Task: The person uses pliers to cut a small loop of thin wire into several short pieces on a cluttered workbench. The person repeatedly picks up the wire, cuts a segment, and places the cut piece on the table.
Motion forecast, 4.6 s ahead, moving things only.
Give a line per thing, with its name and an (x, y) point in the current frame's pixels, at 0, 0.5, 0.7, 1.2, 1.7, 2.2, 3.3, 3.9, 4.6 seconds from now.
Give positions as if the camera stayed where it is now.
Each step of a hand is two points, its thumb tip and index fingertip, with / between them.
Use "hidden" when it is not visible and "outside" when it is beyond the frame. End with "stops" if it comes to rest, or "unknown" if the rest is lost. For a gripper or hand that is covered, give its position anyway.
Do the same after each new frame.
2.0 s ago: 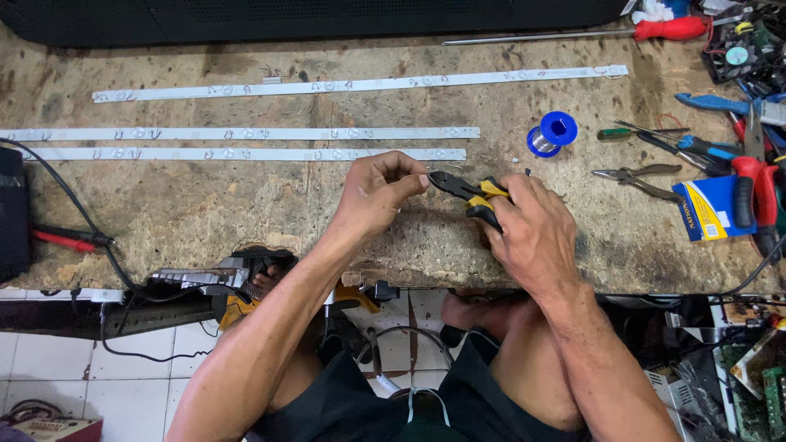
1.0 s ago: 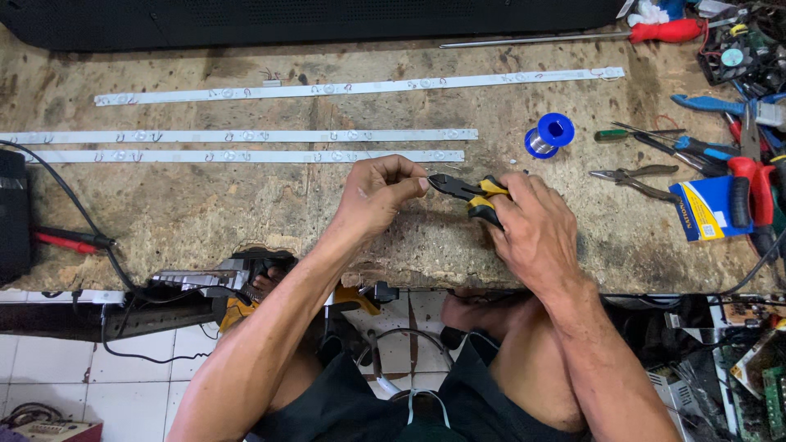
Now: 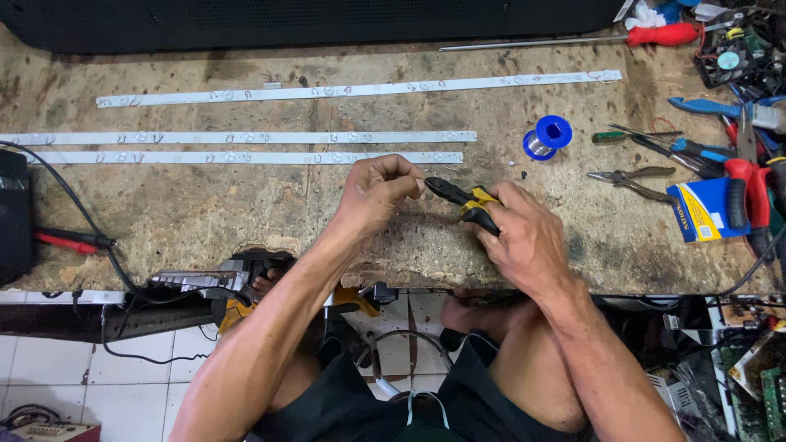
yellow and black cutting pliers: (467, 203) (471, 196) (470, 197) (468, 207) (476, 177) (463, 170) (474, 190) (472, 189) (467, 194)
left hand: (420, 185)/(426, 178) (420, 184)/(427, 175) (419, 184)/(427, 175) (429, 188)/(433, 178) (436, 179)/(431, 175) (435, 185)/(430, 181) (416, 167)/(413, 167) (424, 163)/(420, 162) (424, 170)/(420, 160)
right hand: (473, 222)/(487, 223) (470, 214)/(482, 213) (471, 218)/(484, 212) (459, 233)/(471, 241) (446, 208)/(454, 198) (440, 193)/(445, 185) (488, 215)/(487, 202) (501, 217)/(494, 196) (468, 219)/(485, 220)

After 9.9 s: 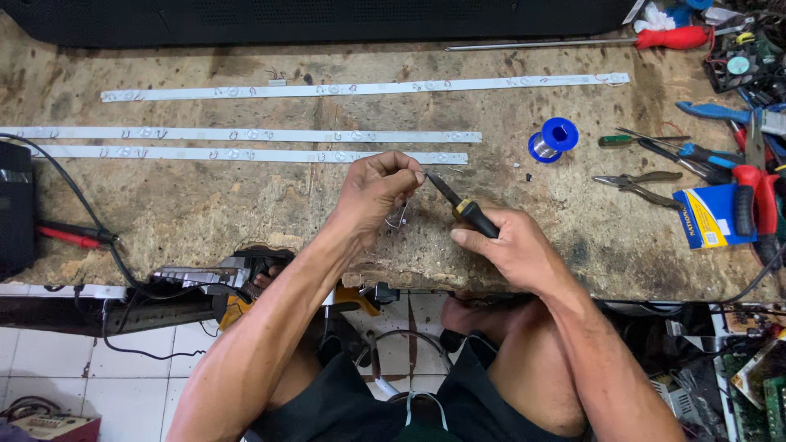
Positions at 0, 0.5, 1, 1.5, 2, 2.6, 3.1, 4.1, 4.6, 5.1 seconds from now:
yellow and black cutting pliers: (463, 206) (466, 202) (471, 199) (481, 195) (512, 180) (509, 180) (513, 180) (475, 197) (467, 195) (465, 194)
left hand: (421, 179)/(422, 174) (423, 177)/(422, 171) (418, 169)/(419, 162) (419, 170)/(421, 151) (444, 181)/(455, 167) (435, 164)/(441, 171) (454, 171)/(450, 173) (423, 172)/(423, 164) (421, 175)/(417, 170) (412, 179)/(412, 174)
right hand: (462, 237)/(469, 244) (454, 232)/(473, 249) (463, 224)/(471, 231) (471, 219)/(478, 229) (498, 202)/(508, 205) (498, 204)/(510, 209) (500, 203)/(514, 208) (470, 216)/(483, 223) (468, 214)/(479, 214) (495, 215)/(486, 203)

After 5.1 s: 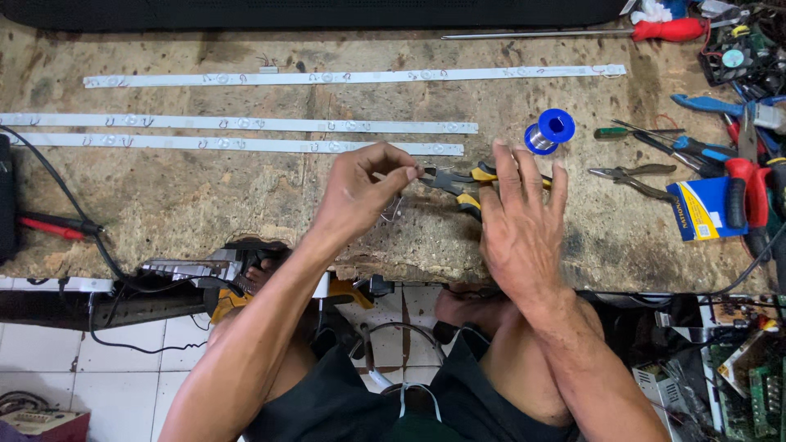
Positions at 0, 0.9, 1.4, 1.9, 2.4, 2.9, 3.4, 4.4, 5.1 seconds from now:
right hand: (494, 209)/(485, 197) (462, 211)/(483, 217) (467, 211)/(487, 219) (462, 212)/(485, 217) (464, 219)/(486, 219) (466, 217)/(488, 220) (461, 216)/(484, 219) (468, 215)/(487, 220) (462, 214)/(480, 214)

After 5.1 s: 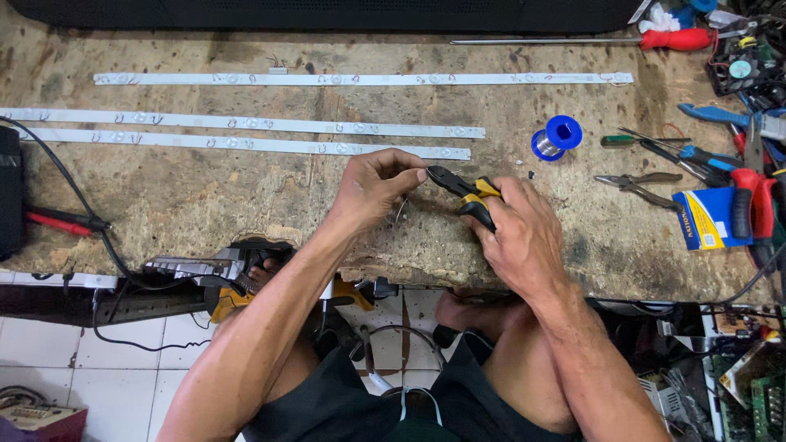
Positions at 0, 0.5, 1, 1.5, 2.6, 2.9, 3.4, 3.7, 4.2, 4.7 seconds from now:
yellow and black cutting pliers: (470, 194) (470, 192) (470, 194) (471, 194) (469, 193) (465, 205) (470, 199) (469, 195) (472, 165) (472, 155)
right hand: (466, 216)/(484, 216) (467, 214)/(487, 217) (466, 217)/(487, 222) (466, 217)/(489, 220) (468, 216)/(487, 217) (458, 234)/(472, 244) (459, 227)/(463, 229) (455, 223)/(461, 225) (444, 189)/(453, 181) (456, 178)/(455, 177)

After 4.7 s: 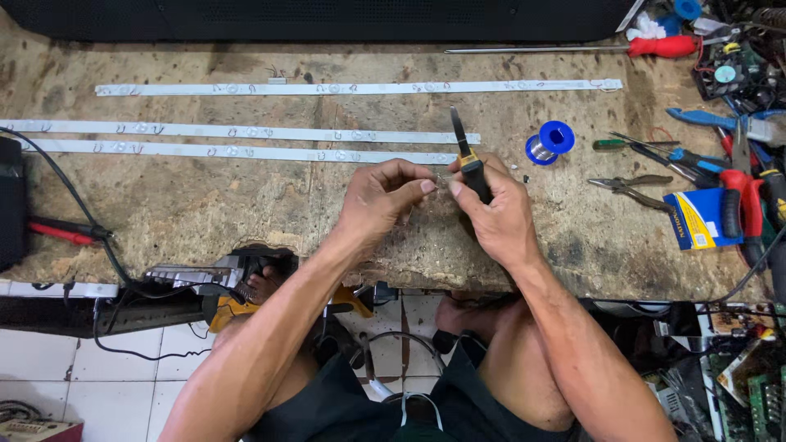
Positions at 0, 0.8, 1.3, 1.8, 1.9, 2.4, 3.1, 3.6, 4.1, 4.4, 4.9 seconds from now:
yellow and black cutting pliers: (468, 161) (459, 165) (459, 187) stops
left hand: (433, 184)/(429, 177) (436, 193)/(440, 189) (414, 178)/(412, 171) (412, 172)/(406, 163) (414, 173)/(408, 163) (416, 173)/(412, 163) (416, 173)/(411, 164) (414, 172)/(409, 164) (405, 175)/(413, 170) (408, 179)/(415, 176) (414, 181)/(422, 180)
right hand: (453, 183)/(452, 183) (447, 189)/(449, 189) (458, 207)/(467, 208) (472, 214)/(472, 202) (464, 211)/(470, 206) (453, 212)/(466, 211) (460, 213)/(472, 208) (467, 218)/(474, 201) (479, 217)/(478, 196) stops

